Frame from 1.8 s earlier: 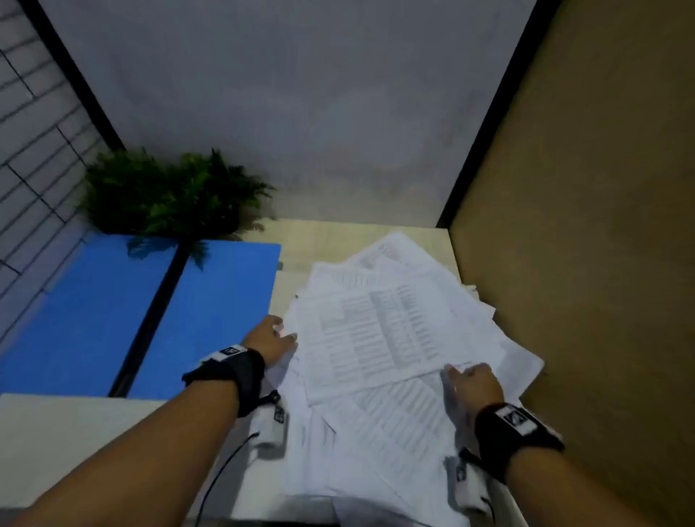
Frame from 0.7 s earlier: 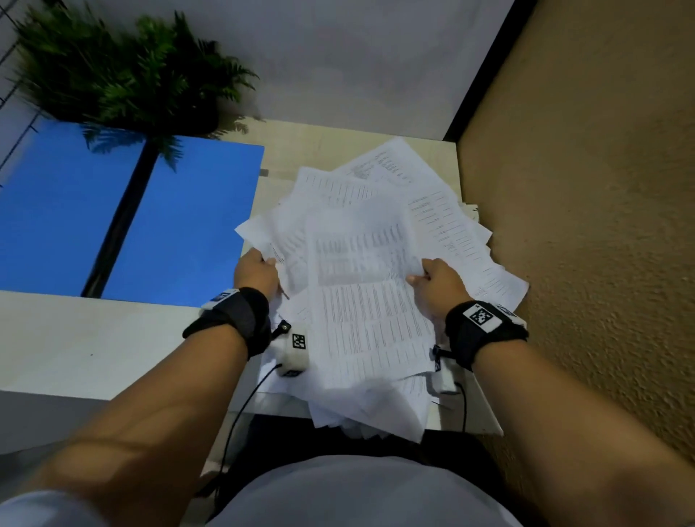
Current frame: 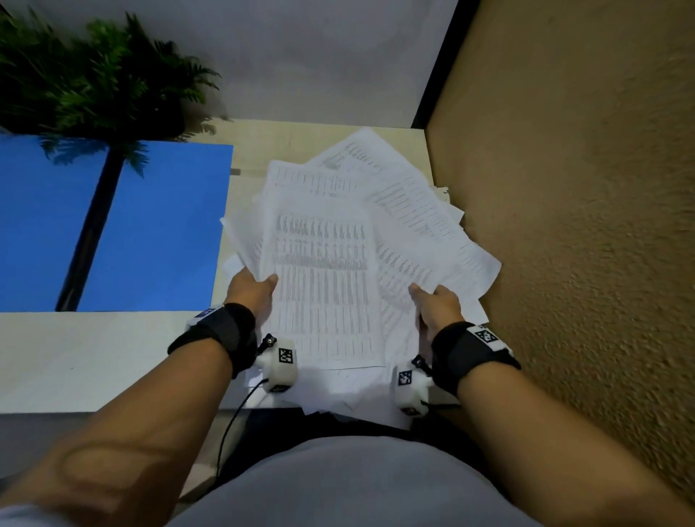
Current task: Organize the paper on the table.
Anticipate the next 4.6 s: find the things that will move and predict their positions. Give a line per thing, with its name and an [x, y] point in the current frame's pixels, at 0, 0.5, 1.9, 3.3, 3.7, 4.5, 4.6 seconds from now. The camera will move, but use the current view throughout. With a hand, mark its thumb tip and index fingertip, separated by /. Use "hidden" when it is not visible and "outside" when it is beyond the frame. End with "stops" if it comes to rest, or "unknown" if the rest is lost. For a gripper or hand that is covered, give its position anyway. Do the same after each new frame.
stack of white printed papers: [337, 283] [347, 292] [327, 284] [346, 294] [349, 277] [343, 277] [343, 275]
left hand: [274, 274]/[264, 270] [304, 274]/[285, 265] [267, 283]/[263, 282] [303, 281]/[288, 279] [277, 269]/[273, 280] [273, 279]/[270, 279] [278, 280]/[274, 280]
right hand: [416, 286]/[429, 288] [406, 266]/[401, 249] [434, 257]/[441, 254] [389, 256]/[408, 252] [381, 284]/[396, 276] [393, 264]/[397, 266] [390, 258]/[393, 261]

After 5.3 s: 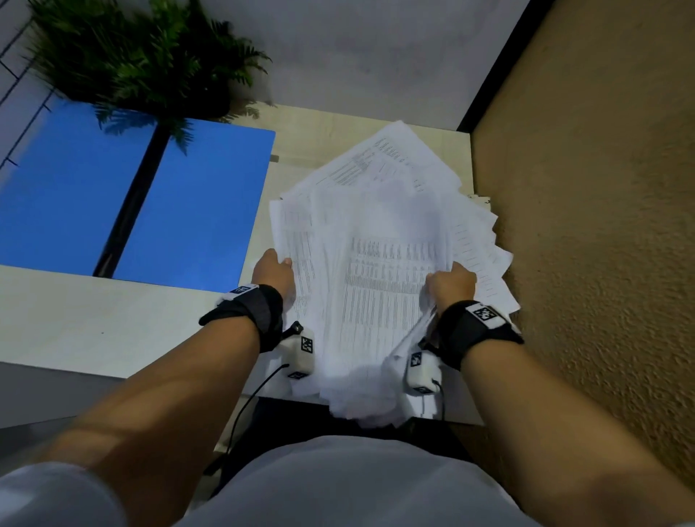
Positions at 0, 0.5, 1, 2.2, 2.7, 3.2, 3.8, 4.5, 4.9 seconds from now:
stack of white printed papers: [369, 283] [365, 286] [353, 290] [352, 291] [364, 283] [363, 284] [355, 281] [359, 284] [349, 290]
left hand: [284, 258]/[287, 263] [288, 263]/[292, 269] [298, 268]/[292, 271] [319, 268]/[287, 263] [306, 285]/[300, 270] [311, 283]/[305, 266] [293, 292]/[284, 275] [294, 294]/[273, 278] [296, 299]/[286, 280]
right hand: [430, 280]/[437, 275] [417, 279]/[418, 269] [439, 293]/[473, 304] [393, 258]/[397, 254] [419, 286]/[425, 288] [427, 275]/[413, 283] [443, 293]/[479, 282] [420, 296]/[430, 285] [534, 210]/[536, 211]

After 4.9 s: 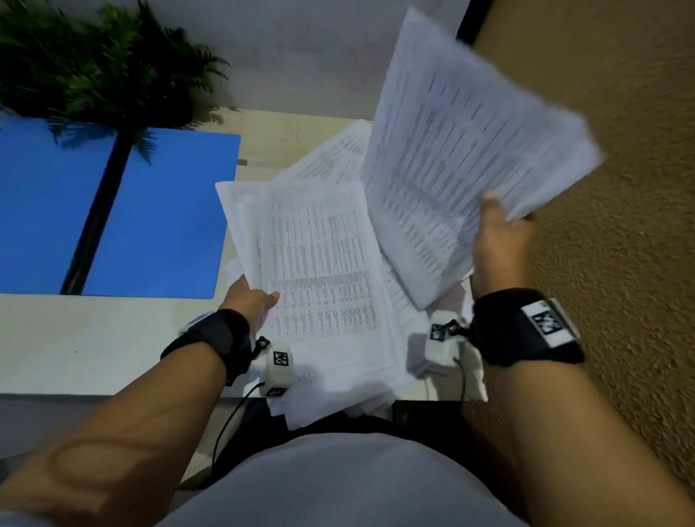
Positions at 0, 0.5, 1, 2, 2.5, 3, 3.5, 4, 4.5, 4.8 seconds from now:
stack of white printed papers: [326, 283] [341, 274] [332, 282] [322, 288] [333, 284] [334, 296] [324, 289] [331, 290] [348, 275] [327, 281]
left hand: [276, 298]/[264, 281] [275, 243]/[269, 265] [276, 295]/[267, 275] [274, 299]/[270, 280] [282, 258]/[268, 263] [286, 298]/[282, 274] [266, 298]/[258, 283] [268, 295]/[261, 274] [268, 262]/[264, 273] [283, 290]/[269, 280]
right hand: [489, 188]/[491, 189] [408, 231]/[407, 237] [417, 268]/[436, 263] [503, 160]/[517, 153] [382, 256]/[387, 243] [380, 260]/[376, 262] [390, 241]/[411, 241] [493, 210]/[490, 201] [432, 227]/[427, 200] [388, 268]/[373, 258]

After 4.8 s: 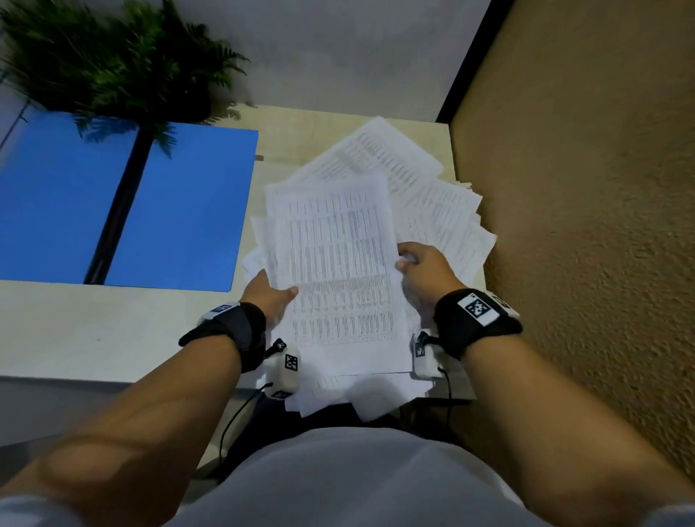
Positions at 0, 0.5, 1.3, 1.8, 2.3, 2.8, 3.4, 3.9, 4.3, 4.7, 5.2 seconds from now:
stack of white printed papers: [342, 277] [339, 282] [382, 282] [383, 289] [381, 291] [381, 280] [389, 278] [405, 291] [386, 273] [392, 277] [394, 286]
left hand: [298, 285]/[284, 275] [302, 300]/[290, 281] [360, 277]/[343, 278] [295, 208]/[255, 194] [264, 183]/[255, 186] [300, 325]/[271, 305] [266, 236]/[257, 230] [232, 49]/[229, 14] [332, 216]/[321, 197] [369, 317]/[338, 257] [318, 240]/[321, 242]
right hand: [404, 266]/[389, 256] [428, 268]/[438, 245] [421, 297]/[428, 278] [434, 301]/[434, 293] [433, 301]/[435, 294] [432, 302]/[444, 295] [432, 307]/[443, 293] [432, 307]/[436, 296] [454, 266]/[440, 281] [418, 290]/[431, 283] [427, 308]/[436, 301]

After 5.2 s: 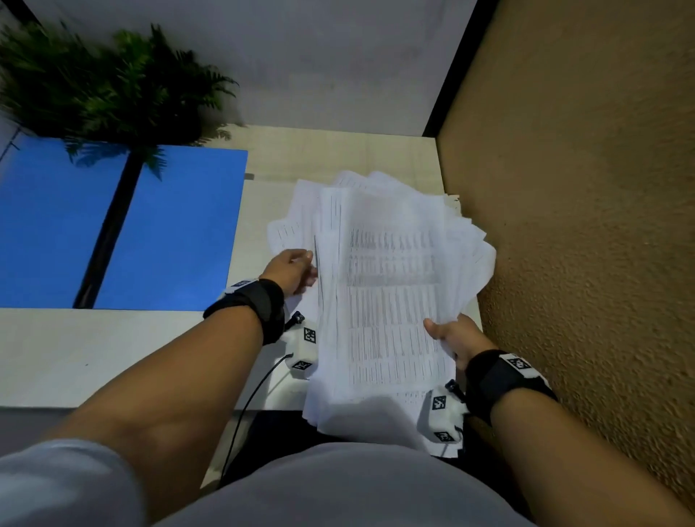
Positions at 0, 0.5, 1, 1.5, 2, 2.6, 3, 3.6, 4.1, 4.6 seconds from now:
stack of white printed papers: [386, 299] [384, 290] [380, 290] [347, 280] [343, 288] [339, 292] [364, 280] [363, 279] [350, 284] [339, 290]
left hand: [307, 256]/[311, 258] [315, 301]/[308, 317] [324, 295]/[320, 307] [303, 296]/[294, 283] [309, 299]/[293, 291] [285, 275]/[281, 286] [266, 310]/[261, 310] [270, 311]/[274, 299] [275, 293]/[262, 297] [311, 290]/[279, 288]
right hand: [419, 321]/[428, 313] [441, 315]/[448, 302] [433, 307]/[437, 295] [436, 288]/[438, 284] [395, 308]/[391, 308] [377, 299]/[382, 295] [402, 301]/[403, 297] [404, 301]/[403, 294] [401, 297]/[397, 295] [381, 301]/[382, 291]

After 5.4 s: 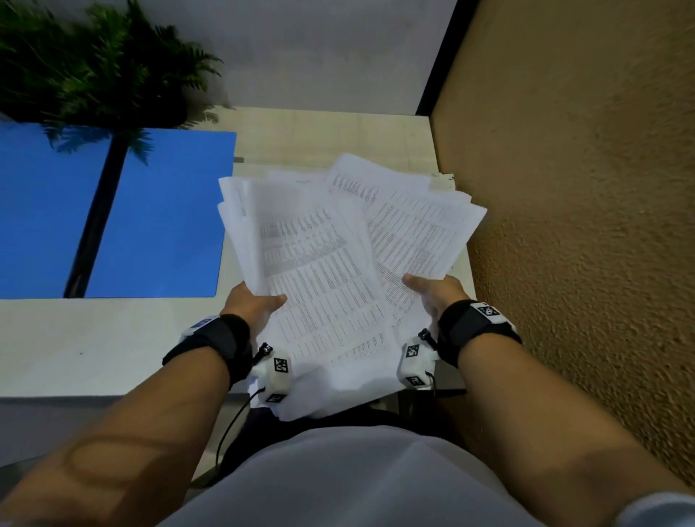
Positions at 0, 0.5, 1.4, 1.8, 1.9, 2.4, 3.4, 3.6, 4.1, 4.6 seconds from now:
stack of white printed papers: [337, 280] [338, 280] [368, 252] [351, 271] [355, 266] [367, 263] [358, 286] [346, 293] [336, 293] [339, 294]
left hand: [286, 300]/[278, 286] [283, 308]/[271, 283] [246, 256]/[270, 263] [274, 280]/[272, 293] [269, 278]/[272, 297] [257, 280]/[259, 297] [253, 276]/[266, 287] [254, 276]/[260, 285] [257, 279]/[258, 279] [252, 281]/[259, 293]
right hand: [401, 277]/[413, 271] [464, 245]/[463, 247] [434, 254]/[440, 237] [418, 283]/[423, 272] [431, 279]/[434, 266] [465, 271]/[470, 254] [416, 268]/[423, 255] [395, 280]/[397, 275] [377, 256]/[391, 256] [397, 269]/[396, 267]

